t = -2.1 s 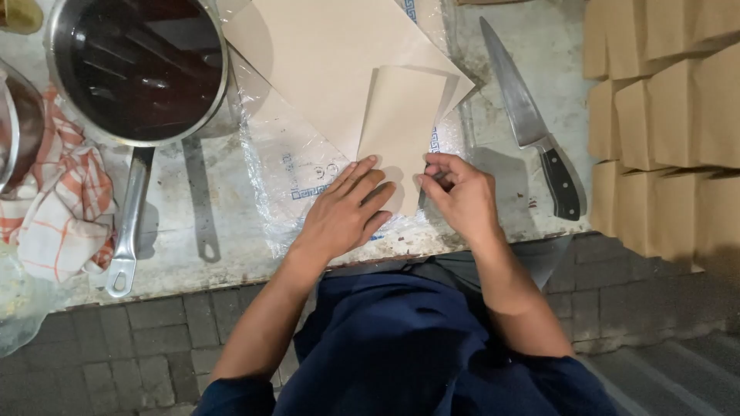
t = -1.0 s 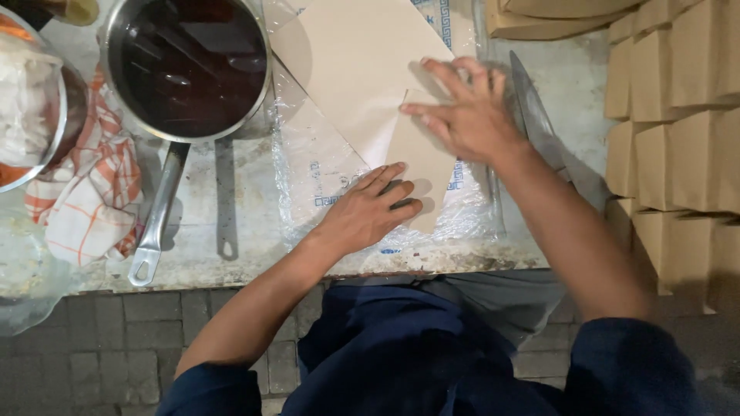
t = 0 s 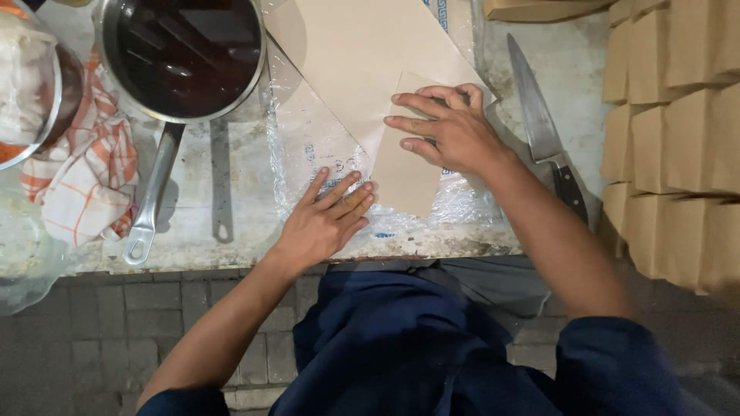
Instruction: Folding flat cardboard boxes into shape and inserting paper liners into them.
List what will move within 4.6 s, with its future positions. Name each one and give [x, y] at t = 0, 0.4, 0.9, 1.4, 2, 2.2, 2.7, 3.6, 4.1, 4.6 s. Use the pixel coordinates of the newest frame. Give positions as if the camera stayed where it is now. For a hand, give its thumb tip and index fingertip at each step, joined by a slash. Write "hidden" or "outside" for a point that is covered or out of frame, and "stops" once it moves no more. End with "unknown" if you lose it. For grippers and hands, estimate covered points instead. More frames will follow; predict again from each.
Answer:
large kitchen knife with black handle: [546, 141] [546, 141] [545, 143] [490, 275] [469, 283] [468, 283] [444, 256] [442, 235] [449, 233] [467, 222]
folded brown liner paper: [416, 148] [410, 161] [403, 172] [407, 164] [429, 161] [426, 159] [446, 175] [434, 170] [436, 183] [428, 186]
large brown paper sheet: [370, 58] [415, 53] [445, 100] [445, 100] [445, 100] [445, 100] [471, 101] [461, 97] [457, 91] [460, 96]
left hand: [371, 219]/[377, 198] [407, 196]/[389, 155] [337, 140]/[370, 127] [388, 140]/[354, 94] [392, 143]/[358, 93] [391, 144]/[357, 95] [429, 167]/[400, 108] [439, 190]/[424, 133] [445, 197]/[434, 139] [441, 207]/[439, 149]
right hand: [403, 144]/[389, 124] [419, 139]/[429, 98] [548, 190]/[575, 162] [499, 323]/[491, 317] [479, 324]/[484, 335] [478, 323]/[482, 333] [450, 296]/[441, 290] [433, 269]/[444, 292] [432, 265]/[443, 288] [451, 263]/[441, 273]

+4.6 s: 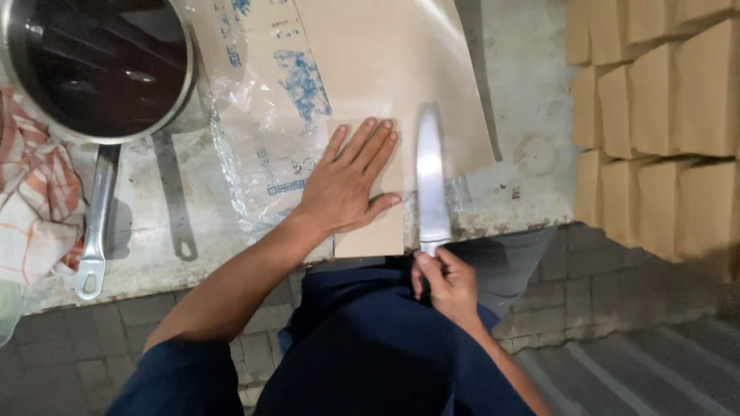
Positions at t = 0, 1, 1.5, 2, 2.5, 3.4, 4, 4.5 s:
large kitchen knife with black handle: [432, 210] [506, 142] [519, 161] stops
folded brown liner paper: [367, 188] [310, 188] stops
cut brown liner paper with glossy side: hidden [274, 126] [259, 145] [252, 149] stops
large brown paper sheet: [399, 81] [352, 91] stops
brown cardboard food box: hidden hidden outside [421, 129] [439, 150] [410, 99] [445, 134] [440, 121]
left hand: [402, 199]/[395, 137] [304, 124]/[268, 55] [308, 129]/[270, 62] [384, 179]/[395, 147] [384, 180]/[381, 148] [308, 62]/[283, 40] [395, 192]/[389, 153] [406, 193]/[385, 148]
right hand: [422, 254]/[413, 265] [507, 186]/[524, 155] outside [438, 169]/[437, 139] [448, 177]/[539, 127] [460, 182]/[496, 168] [496, 148]/[530, 145] [419, 190]/[419, 177]

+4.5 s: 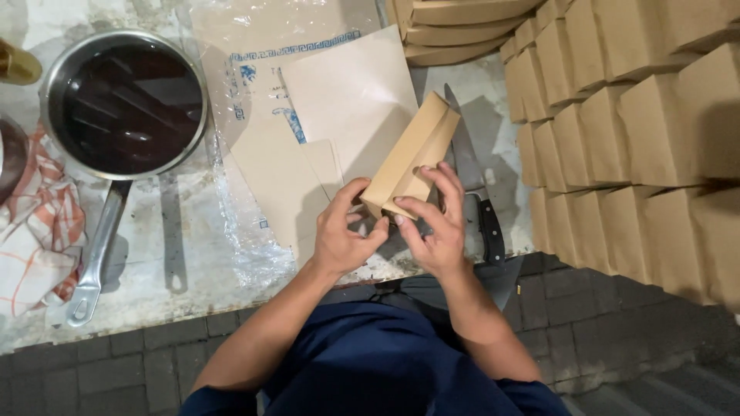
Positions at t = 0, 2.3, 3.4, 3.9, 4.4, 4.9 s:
cut brown liner paper with glossy side: [266, 171] [266, 171] [266, 171] [242, 190] [231, 143] [378, 200]
brown cardboard food box: [413, 158] outside outside outside hidden hidden
brown cardboard food box: hidden outside [431, 216] [402, 151] [396, 156] [386, 160]
left hand: [387, 219]/[369, 180] outside [315, 157]/[330, 152] [285, 230]/[231, 186] [292, 212]/[294, 219] [369, 230]/[367, 227]
right hand: [398, 213]/[398, 201] [420, 211]/[434, 189] [504, 250]/[495, 190] [469, 219]/[474, 173] [441, 213]/[455, 185] [432, 225]/[454, 195]

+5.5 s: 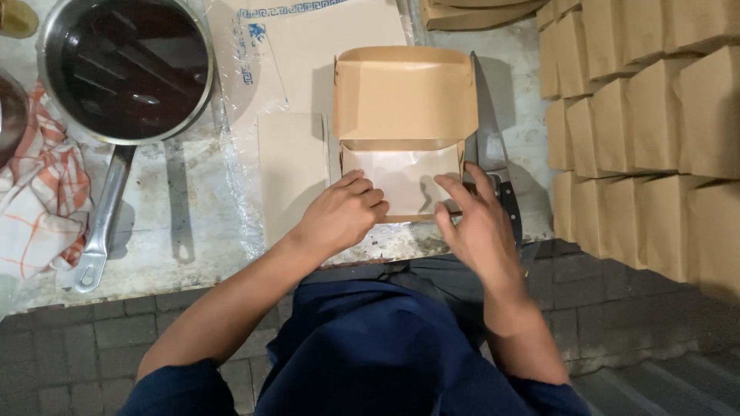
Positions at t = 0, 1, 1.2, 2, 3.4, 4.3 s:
brown cardboard food box: [404, 136] [401, 140] [400, 140] [394, 138] [396, 145] [392, 117]
left hand: [382, 210]/[376, 209] [348, 205]/[349, 196] [341, 207]/[346, 198] [325, 120]/[302, 88] [366, 215]/[356, 172] [370, 195]/[334, 155]
right hand: [442, 203]/[441, 181] [432, 207]/[446, 164] [434, 205]/[447, 160] [470, 185]/[493, 136] [407, 180]/[428, 143] [400, 192]/[409, 170]

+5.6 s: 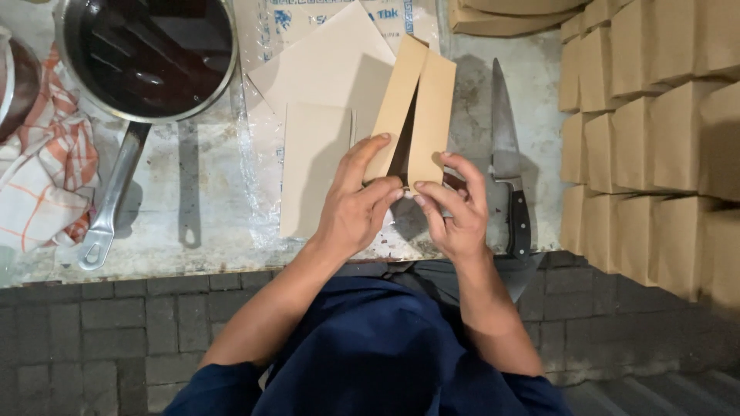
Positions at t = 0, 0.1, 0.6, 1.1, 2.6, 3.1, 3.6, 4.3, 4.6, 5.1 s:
brown cardboard food box: [414, 116] [416, 112] [415, 115] [419, 116] outside outside outside outside outside hidden
brown cardboard food box: hidden hidden hidden hidden hidden hidden hidden [450, 224] [439, 198] outside
left hand: [403, 185]/[403, 183] [405, 186]/[405, 184] [409, 189]/[405, 187] [411, 194]/[399, 165] outside unknown
right hand: [420, 190]/[419, 180] [422, 190]/[422, 181] [416, 186]/[415, 178] [410, 184]/[413, 174] [442, 208]/[440, 193] [445, 200]/[438, 191] [438, 207]/[462, 177] [482, 219]/[503, 172] [508, 201]/[492, 175] [460, 227]/[466, 206]

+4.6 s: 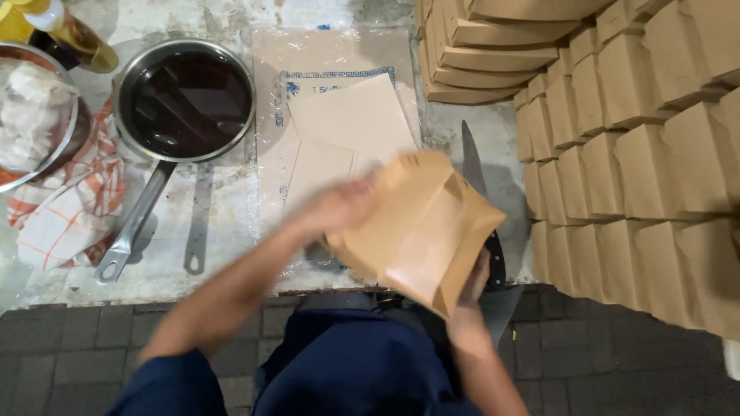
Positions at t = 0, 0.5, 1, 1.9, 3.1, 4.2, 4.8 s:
large kitchen knife with black handle: [479, 191] [479, 191] [477, 206] [448, 276] [414, 270] [429, 265] [430, 259]
folded brown liner paper: [320, 176] [320, 176] [308, 175] [354, 165] [385, 179] [406, 182] [417, 204]
large brown paper sheet: [353, 127] [353, 127] [353, 127] [405, 162] [431, 176] [451, 180] [468, 201]
brown cardboard food box: [419, 231] [344, 61] [350, 62] stops
left hand: [375, 192]/[381, 191] outside [359, 219]/[318, 180] [378, 230]/[361, 178] [407, 211]/[389, 172] [416, 238]/[415, 192] [423, 228]/[427, 187]
right hand: [479, 236]/[465, 215] [436, 255]/[441, 237] [480, 258]/[500, 235] [470, 333]/[469, 309] [416, 320]/[418, 317] [421, 318]/[417, 322] [417, 311]/[417, 327]

